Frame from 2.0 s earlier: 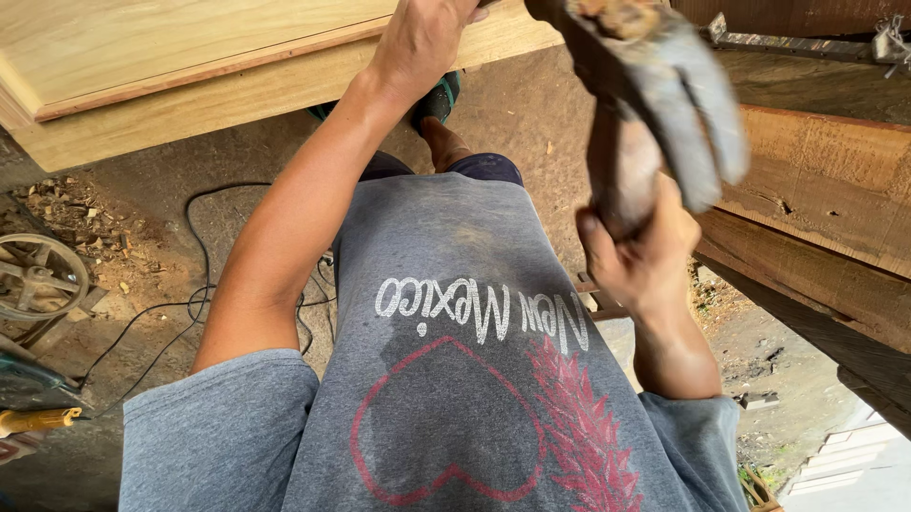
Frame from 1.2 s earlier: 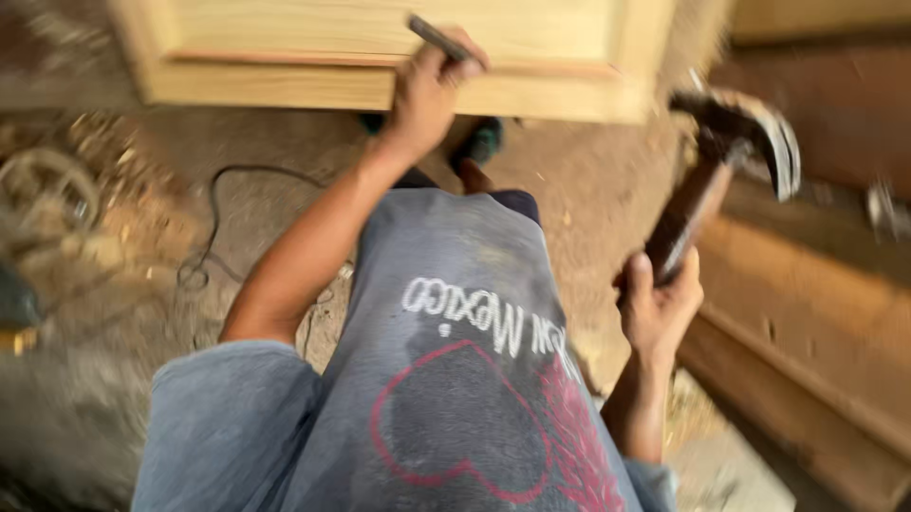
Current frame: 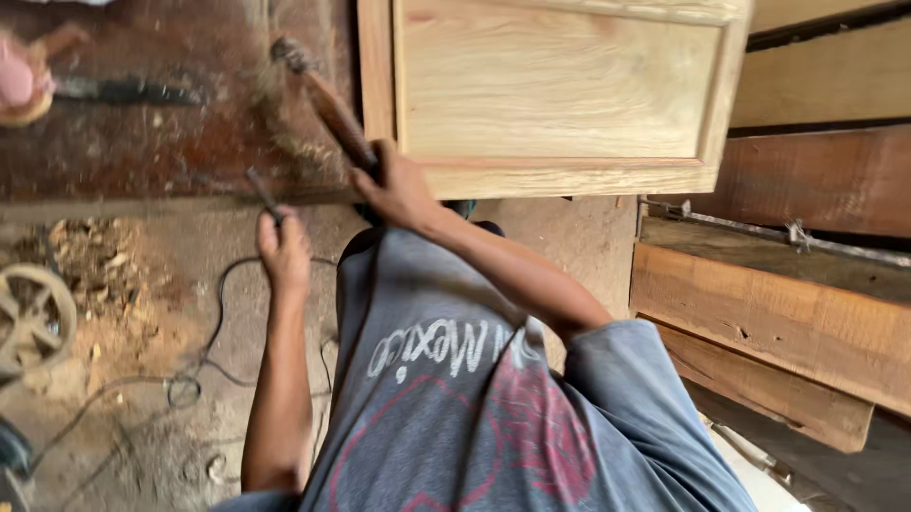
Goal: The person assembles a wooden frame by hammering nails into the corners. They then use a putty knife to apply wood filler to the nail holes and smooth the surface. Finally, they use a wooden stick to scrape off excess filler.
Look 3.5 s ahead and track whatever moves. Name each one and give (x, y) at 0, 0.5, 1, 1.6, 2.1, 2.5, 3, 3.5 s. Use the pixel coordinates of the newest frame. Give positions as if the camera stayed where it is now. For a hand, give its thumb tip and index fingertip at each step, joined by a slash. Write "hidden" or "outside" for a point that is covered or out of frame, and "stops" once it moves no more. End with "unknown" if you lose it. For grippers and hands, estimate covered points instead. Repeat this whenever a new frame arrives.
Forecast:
claw hammer with wooden handle: (335, 114) (363, 122) (501, 167) (508, 177) (502, 176) (494, 177) (469, 182) (457, 177)
metal nail punch: (265, 196) (249, 208) (375, 115) (383, 112) (401, 112) stops
left hand: (292, 218)/(292, 219) (291, 207)/(286, 195) (391, 127)/(386, 117) (395, 127)/(391, 117) (407, 125)/(406, 110) (404, 124)/(407, 103) (400, 115)/(408, 103) (400, 111)/(410, 95)
right hand: (357, 173)/(373, 149) (380, 193)/(389, 172) (484, 253)/(501, 236) (480, 268)/(501, 249) (477, 265)/(496, 248) (474, 263)/(491, 240) (462, 260)/(483, 230) (468, 253)/(489, 222)

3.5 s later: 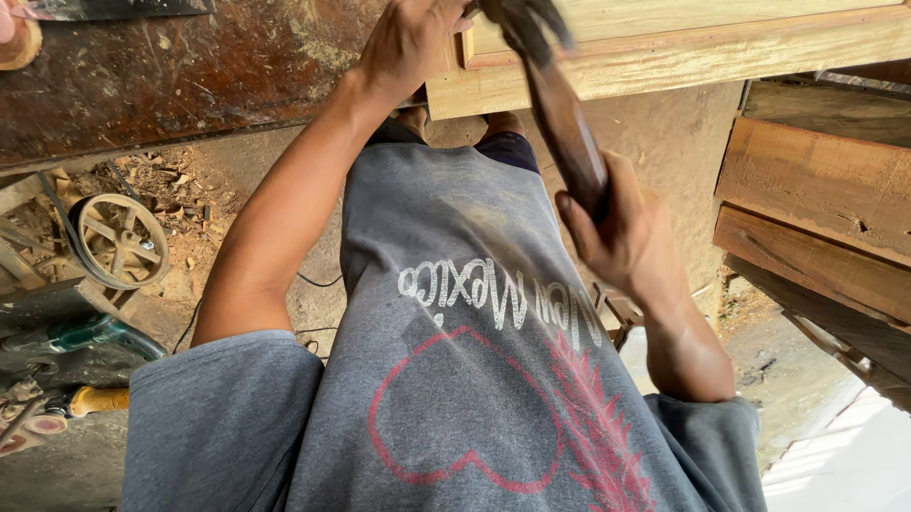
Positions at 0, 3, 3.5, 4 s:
claw hammer with wooden handle: (558, 107) (586, 6) (609, 7) (704, 141)
right hand: (568, 212)/(598, 169) (567, 123)/(602, 84) (569, 108)/(609, 77) (652, 213)/(660, 211)

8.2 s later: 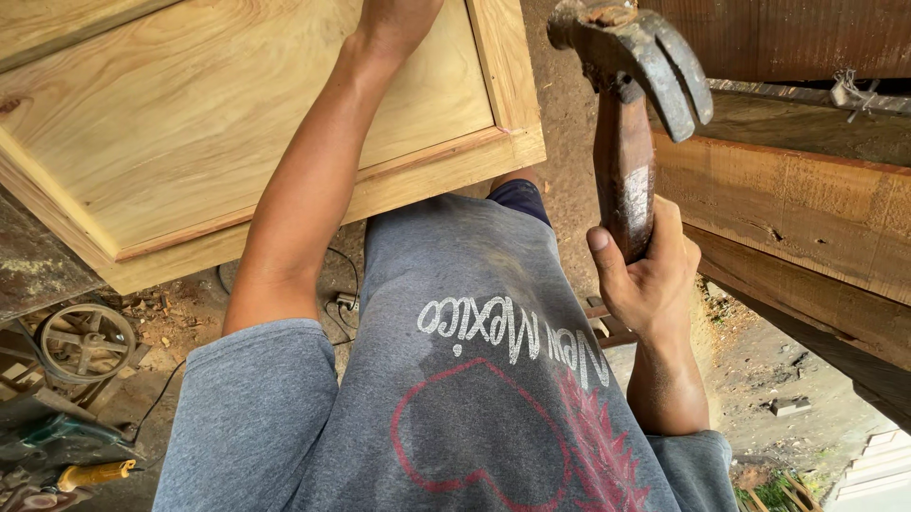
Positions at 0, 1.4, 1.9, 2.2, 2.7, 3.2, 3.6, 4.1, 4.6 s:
claw hammer with wooden handle: (623, 128) (631, 71) (661, 88) (594, 76) (685, 165) (707, 145) (670, 151) (398, 185) outside
metal nail punch: hidden hidden hidden hidden (444, 46) (467, 62) (404, 154) (352, 392) (277, 415)
right hand: (594, 228)/(630, 204) (582, 179)/(620, 169) (586, 191)/(633, 177) (575, 171)/(611, 142) (653, 213)/(660, 229) (674, 199)/(681, 211) (648, 191)/(653, 200) (463, 204)/(469, 191) (87, 232)/(70, 200)

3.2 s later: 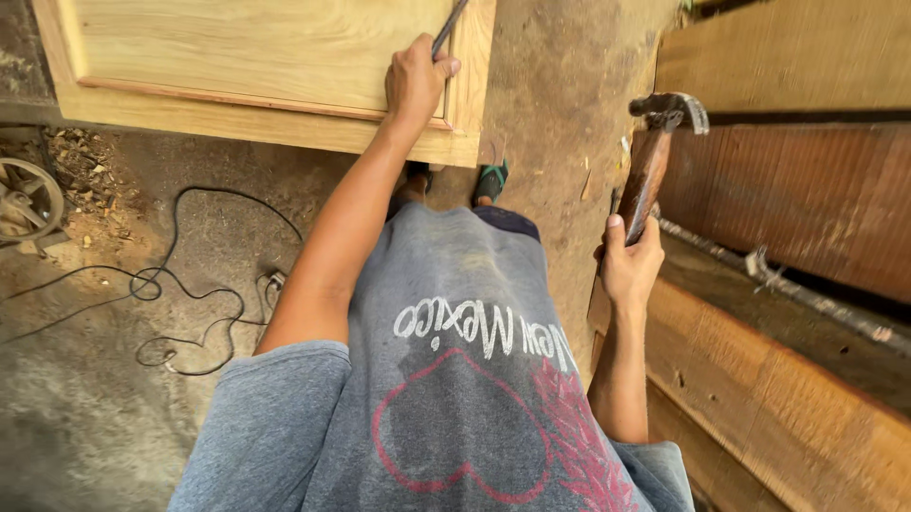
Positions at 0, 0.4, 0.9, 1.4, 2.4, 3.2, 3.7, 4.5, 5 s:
claw hammer with wooden handle: (649, 164) (609, 154) (337, 92) outside outside stops
metal nail punch: (447, 28) (359, 93) (270, 344) (185, 349) outside outside outside hidden hidden
left hand: (457, 59)/(441, 58) (375, 107)/(373, 112) (276, 328)/(291, 334) (208, 335)/(222, 337) outside outside outside outside (60, 272)/(81, 281)
right hand: (614, 214)/(619, 229) (589, 197)/(594, 210) (402, 155)/(415, 148) (16, 91)/(7, 53) outside outside outside outside (54, 270)/(12, 270)

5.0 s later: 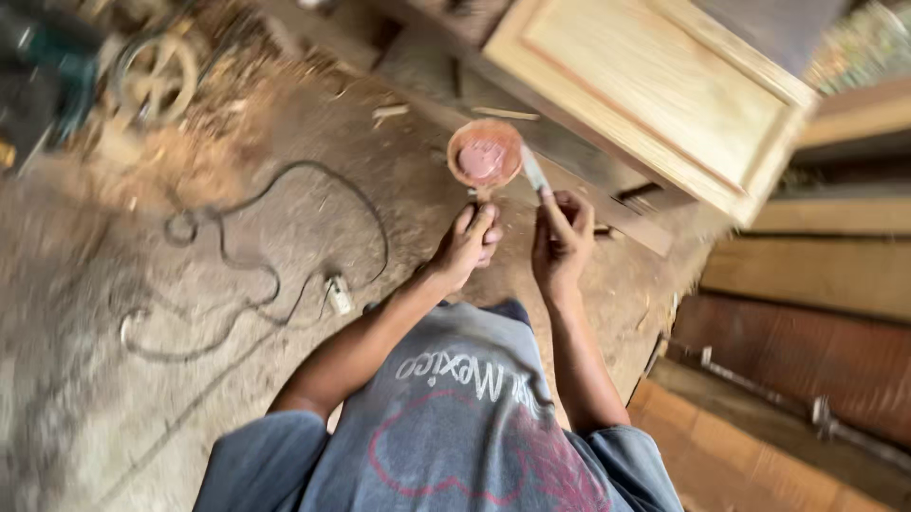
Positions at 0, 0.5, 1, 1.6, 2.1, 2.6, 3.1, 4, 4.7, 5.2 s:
putty knife with black handle: (541, 185) (737, 343) (862, 390) outside (839, 221) (797, 214) (799, 214) (824, 218) (853, 221) (858, 211)
round wooden paddle with pink filler: (484, 155) (687, 263) (889, 321) (693, 210) (673, 242) (690, 240) (688, 238) (721, 221) (737, 211) (748, 202)
left hand: (492, 214)/(492, 228) (641, 301)/(637, 316) (797, 345)/(793, 358) (692, 261)/(685, 269) (680, 291)/(682, 298) (694, 283)/(691, 284) (689, 280)/(689, 288) (706, 267)/(705, 278) (714, 259)/(719, 274) (732, 251)/(722, 264)
right hand: (546, 215)/(543, 199) (666, 348)/(675, 324) (777, 373)/(776, 370) (837, 278)/(843, 262) (818, 242)/(808, 238) (793, 222)/(790, 228) (792, 221)/(796, 229) (803, 240)/(794, 232) (803, 247)/(803, 238) (796, 251)/(796, 236)

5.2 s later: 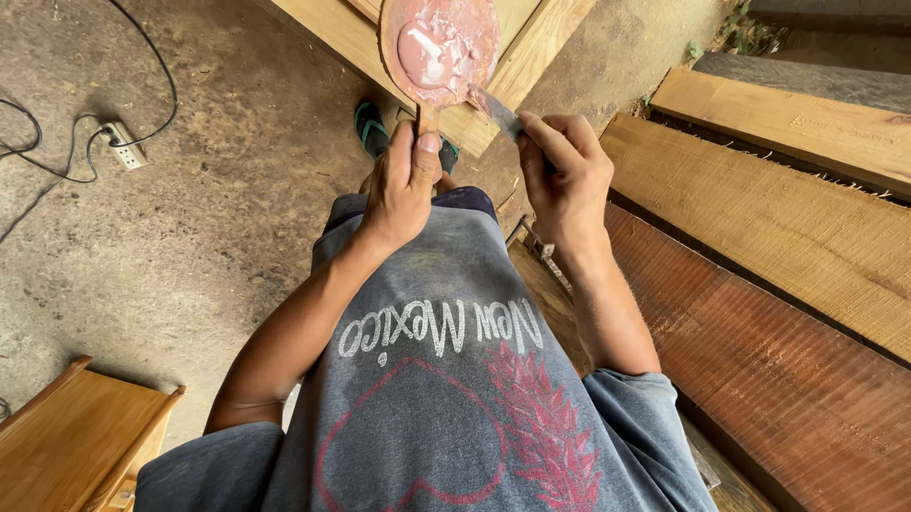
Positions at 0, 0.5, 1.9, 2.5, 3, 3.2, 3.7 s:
putty knife with black handle: (514, 127) (478, 92) (504, 131) (498, 166) (537, 171) (528, 160) (520, 133)
round wooden paddle with pink filler: (438, 50) (416, 43) outside (381, 0) (472, 77) (477, 89) (372, 49)
left hand: (429, 138)/(433, 151) (398, 125)/(418, 149) (303, 95)/(329, 118) (352, 92)/(371, 115) (431, 137)/(430, 159) (435, 150)/(431, 170) (344, 122)/(355, 142)
right hand: (521, 148)/(519, 125) (485, 127)/(473, 102) (499, 162)/(513, 136) (500, 167)/(507, 149) (541, 199)/(549, 179) (539, 192)/(540, 167) (536, 154)/(529, 137)

